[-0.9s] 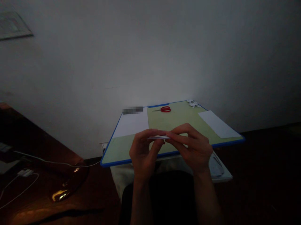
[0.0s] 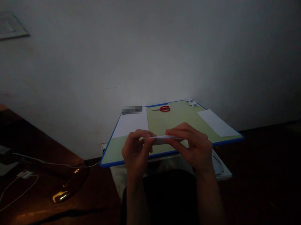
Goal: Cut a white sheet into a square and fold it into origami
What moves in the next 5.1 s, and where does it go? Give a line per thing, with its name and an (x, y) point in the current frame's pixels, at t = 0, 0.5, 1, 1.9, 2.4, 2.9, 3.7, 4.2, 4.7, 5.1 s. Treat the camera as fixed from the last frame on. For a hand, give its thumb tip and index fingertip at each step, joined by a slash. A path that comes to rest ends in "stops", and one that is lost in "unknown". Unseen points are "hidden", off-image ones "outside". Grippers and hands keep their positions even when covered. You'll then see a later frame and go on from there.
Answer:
folded white paper: (161, 139) (168, 141) (168, 142) (169, 136) (170, 135) (170, 140) (169, 148) (168, 148) (169, 147) (169, 145)
left hand: (153, 139)/(150, 139) (163, 143)/(166, 143) (162, 145)/(165, 146) (164, 140)/(168, 134) (163, 140)/(169, 135) (166, 145)/(169, 142) (168, 157)/(169, 153) (168, 155)/(166, 156) (169, 153)/(167, 149) (168, 149)/(167, 148)
right hand: (167, 142)/(166, 134) (167, 144)/(166, 139) (169, 144)/(171, 142) (171, 140)/(171, 132) (178, 138)/(175, 129) (178, 142)/(174, 135) (177, 149)/(170, 144) (178, 148)/(172, 142) (176, 149)/(170, 145) (176, 146)/(169, 141)

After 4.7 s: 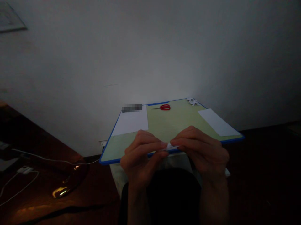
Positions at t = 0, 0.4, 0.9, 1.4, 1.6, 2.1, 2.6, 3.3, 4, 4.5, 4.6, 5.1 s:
folded white paper: (170, 146) (169, 144) (169, 145) (172, 144) (171, 145) (175, 148) (179, 141) (170, 146) (161, 142) (162, 139) (163, 137) (172, 138)
left hand: (170, 152)/(168, 148) (169, 148)/(168, 147) (169, 147)/(171, 147) (169, 147)/(171, 147) (171, 151)/(171, 147) (173, 149)/(174, 148) (174, 143)/(171, 146) (165, 137)/(165, 145) (151, 129)/(153, 139) (151, 130)/(154, 137) (152, 130)/(155, 138) (163, 138)/(162, 134)
right hand: (176, 148)/(171, 144) (176, 145)/(170, 140) (169, 147)/(170, 146) (171, 146)/(179, 147) (173, 147)/(179, 147) (178, 144)/(184, 145) (187, 134)/(193, 138) (174, 134)/(180, 138) (158, 142)/(159, 144) (159, 138)/(161, 140) (161, 135)/(162, 137) (180, 131)/(183, 119)

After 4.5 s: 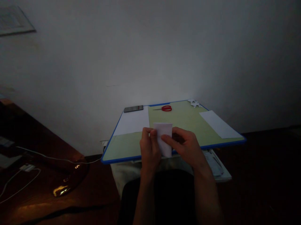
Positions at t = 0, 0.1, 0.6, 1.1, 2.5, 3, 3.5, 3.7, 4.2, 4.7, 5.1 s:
folded white paper: (164, 139) (165, 137) (174, 138) (173, 146) (172, 138) (172, 134) (172, 134) (172, 134) (171, 134) (171, 134) (171, 136)
left hand: (154, 130)/(156, 137) (154, 130)/(157, 138) (165, 138)/(164, 134) (161, 143)/(164, 141) (166, 141)/(168, 140) (165, 139)/(166, 136) (165, 139)/(169, 136) (165, 139)/(170, 136) (165, 138)/(169, 133) (165, 138)/(169, 133) (163, 139)/(168, 137)
right hand: (161, 138)/(163, 140) (163, 135)/(164, 137) (181, 131)/(185, 120) (179, 140)/(178, 137) (178, 138)/(178, 135) (178, 135)/(178, 132) (179, 136)/(179, 133) (178, 136)/(178, 132) (178, 136)/(176, 131) (177, 137)/(177, 133) (177, 141)/(176, 135)

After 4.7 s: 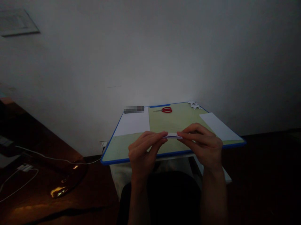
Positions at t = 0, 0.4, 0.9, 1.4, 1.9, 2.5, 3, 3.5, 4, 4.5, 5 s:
folded white paper: (172, 135) (172, 138) (172, 141) (169, 141) (174, 141) (172, 146) (164, 142) (166, 139) (170, 138) (166, 131) (160, 130)
left hand: (165, 139)/(170, 135) (164, 140)/(169, 138) (166, 143)/(173, 143) (163, 142)/(169, 140) (172, 143)/(174, 141) (168, 140)/(167, 144) (153, 130)/(156, 141) (158, 130)/(159, 140) (164, 131)/(164, 142) (159, 130)/(161, 139) (163, 129)/(164, 130)
right hand: (178, 138)/(178, 134) (178, 143)/(177, 137) (174, 147)/(173, 144) (177, 145)/(173, 140) (179, 143)/(177, 137) (178, 139)/(175, 135) (166, 129)/(162, 129) (170, 125)/(169, 134) (178, 124)/(176, 134) (171, 125)/(170, 129) (164, 132)/(163, 130)

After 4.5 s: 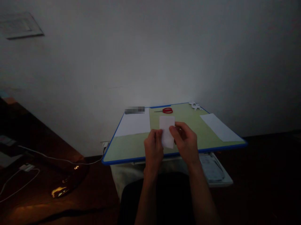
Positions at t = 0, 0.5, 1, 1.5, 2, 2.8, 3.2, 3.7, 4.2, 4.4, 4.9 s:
folded white paper: (167, 132) (161, 130) (160, 129) (160, 134) (158, 136) (164, 134) (166, 131) (174, 133) (173, 135) (174, 131) (167, 129)
left hand: (160, 130)/(162, 139) (164, 129)/(165, 130) (166, 132)/(161, 123) (152, 131)/(157, 133) (158, 130)/(157, 131) (161, 131)/(145, 123) (152, 135)/(147, 123) (161, 148)/(162, 140) (170, 163)/(169, 138) (173, 171)/(168, 134) (167, 139)/(167, 136)
right hand: (172, 126)/(171, 129) (165, 133)/(164, 131) (163, 141)/(161, 135) (172, 131)/(170, 123) (166, 134)/(165, 121) (173, 131)/(173, 122) (178, 129)/(179, 123) (185, 127)/(188, 125) (185, 123)/(188, 121) (184, 123)/(195, 116) (174, 128)/(177, 119)

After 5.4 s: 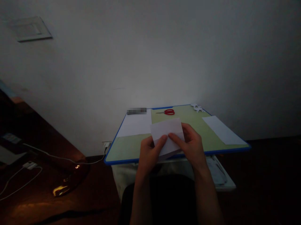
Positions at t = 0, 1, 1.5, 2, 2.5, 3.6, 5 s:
folded white paper: (167, 136) (161, 142) (163, 144) (163, 143) (160, 142) (170, 131) (171, 135)
left hand: (167, 136)/(168, 139) (153, 129)/(159, 131) (157, 129)/(159, 130) (156, 129)/(159, 133) (148, 127)/(158, 129) (167, 138)/(164, 137) (169, 138)/(170, 137)
right hand: (169, 134)/(173, 126) (169, 139)/(159, 135) (168, 144)/(164, 147) (171, 138)/(166, 128) (169, 144)/(158, 142) (172, 134)/(175, 131) (173, 136)/(167, 127)

